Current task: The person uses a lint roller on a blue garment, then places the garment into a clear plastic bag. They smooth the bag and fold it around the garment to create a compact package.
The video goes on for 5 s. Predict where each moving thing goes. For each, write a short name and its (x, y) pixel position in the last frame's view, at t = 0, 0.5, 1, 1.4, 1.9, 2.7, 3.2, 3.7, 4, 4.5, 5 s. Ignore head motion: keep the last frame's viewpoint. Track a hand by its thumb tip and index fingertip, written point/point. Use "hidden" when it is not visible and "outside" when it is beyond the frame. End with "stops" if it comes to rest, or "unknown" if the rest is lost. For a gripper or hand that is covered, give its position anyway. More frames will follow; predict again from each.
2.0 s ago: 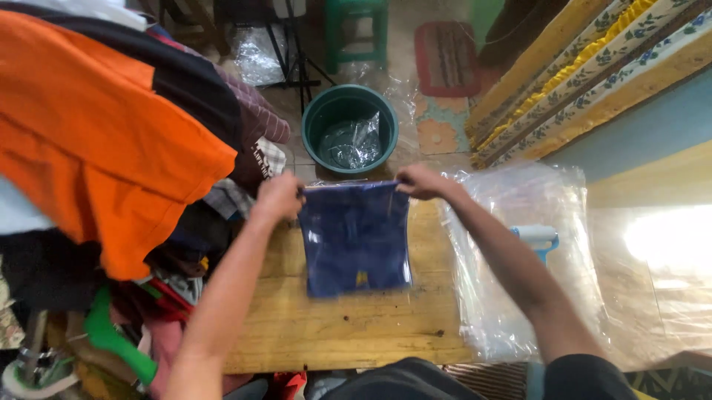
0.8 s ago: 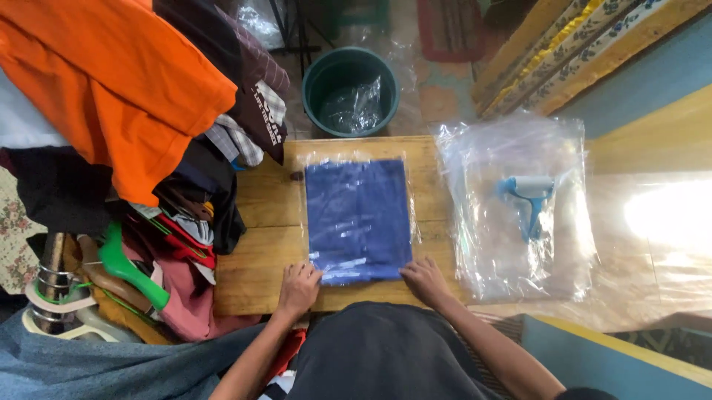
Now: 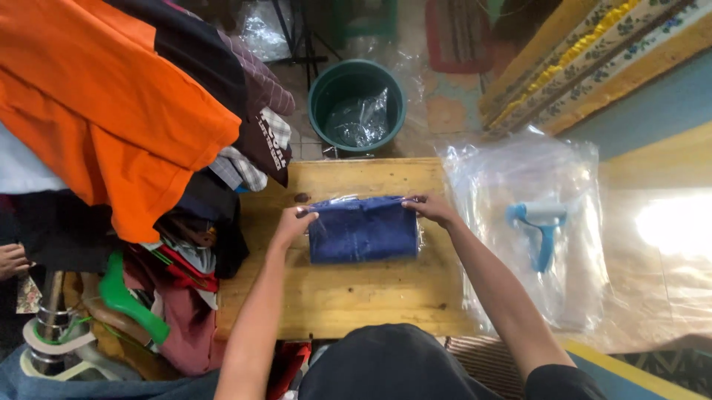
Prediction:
blue garment in clear plastic bag: (363, 229) (361, 222) (361, 221) (358, 214) (361, 218) (360, 215) (364, 216) (360, 218) (351, 217) (335, 218) (335, 219)
left hand: (316, 216)/(314, 210) (317, 204)/(317, 199) (316, 201)/(311, 199) (340, 207)/(326, 185) (356, 220)/(340, 198) (351, 206)/(340, 186) (348, 203)/(335, 185) (365, 253)/(351, 222) (350, 251)/(341, 222) (333, 253)/(325, 224) (332, 253)/(324, 223)
right hand: (400, 203)/(401, 197) (395, 190)/(395, 188) (398, 187)/(406, 182) (377, 215)/(384, 194) (374, 223)/(383, 197) (362, 208)/(369, 182) (393, 204)/(397, 185) (415, 235)/(416, 225) (406, 235)/(407, 229) (393, 224)/(394, 223) (385, 232)/(385, 226)

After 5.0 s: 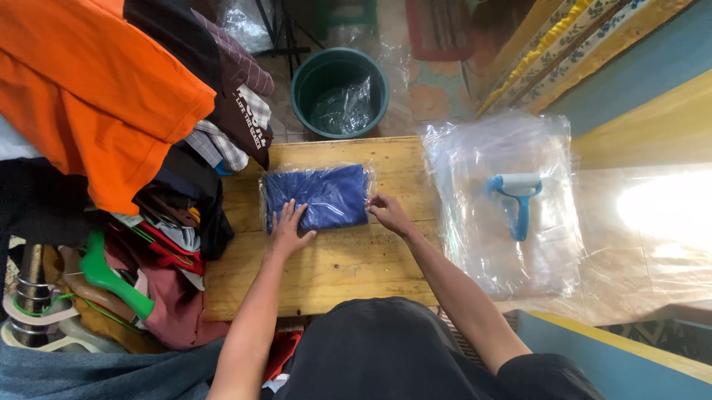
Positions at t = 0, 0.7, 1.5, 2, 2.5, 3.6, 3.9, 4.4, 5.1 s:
blue garment in clear plastic bag: (317, 199) (317, 200) (314, 201) (316, 201) (317, 202) (317, 202) (317, 203) (320, 204) (358, 217)
left hand: (315, 233)/(307, 204) (315, 233)/(307, 205) (361, 208)/(365, 202) (370, 207)/(365, 201) (369, 210)/(366, 204) (318, 214)/(311, 196) (348, 195)/(346, 176) (379, 186)/(378, 168) (307, 237)/(293, 223)
right hand: (366, 209)/(366, 204) (372, 221)/(370, 209) (376, 224)/(375, 219) (371, 221)/(367, 215) (371, 219)/(368, 212) (373, 228)/(375, 228) (371, 232)/(373, 229) (378, 234)/(378, 231) (412, 217)/(425, 206)

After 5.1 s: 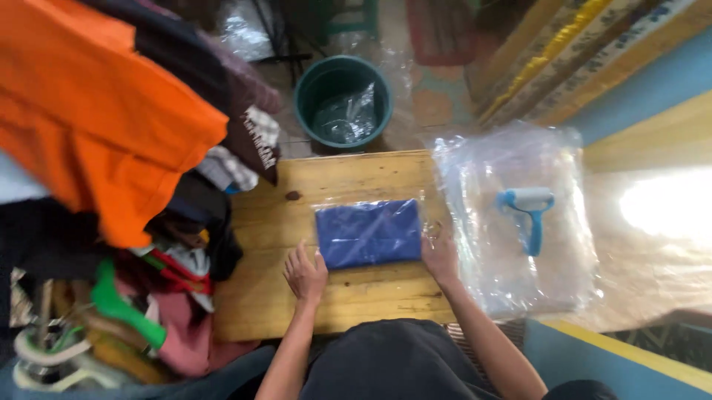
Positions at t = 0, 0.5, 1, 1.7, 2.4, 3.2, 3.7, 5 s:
blue garment in clear plastic bag: (369, 233) (372, 231) (374, 231) (373, 231) (374, 230) (366, 231) (369, 231) (368, 254)
left hand: (319, 254)/(303, 240) (316, 273)/(313, 264) (321, 265)/(322, 259) (325, 264)/(322, 257) (322, 272)/(320, 262) (348, 243)/(340, 221) (353, 222)/(337, 200) (331, 284)/(321, 287)
right hand: (425, 233)/(437, 221) (351, 243)/(350, 222) (316, 243)/(309, 227) (315, 247)/(307, 230) (318, 238)/(317, 236) (377, 221)/(381, 201) (386, 217)/(390, 195) (417, 267)/(422, 257)

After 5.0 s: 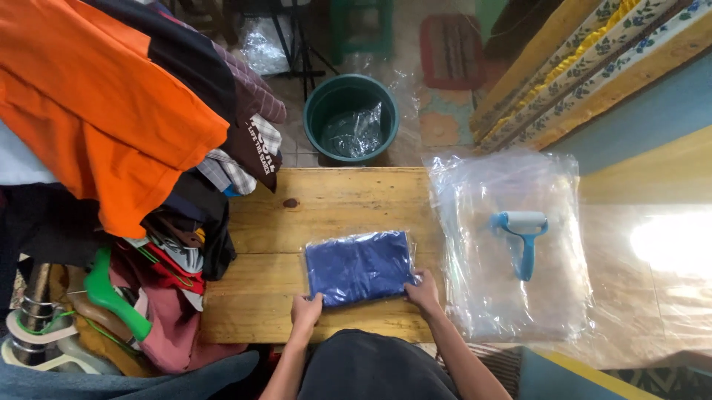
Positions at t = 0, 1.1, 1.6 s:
blue garment in clear plastic bag: (359, 268) (341, 137) (341, 137)
left hand: (319, 294)/(310, 297) (331, 206)/(318, 192) (246, 198)/(232, 184)
right hand: (406, 285)/(412, 275) (356, 218)/(357, 198) (255, 211)/(246, 183)

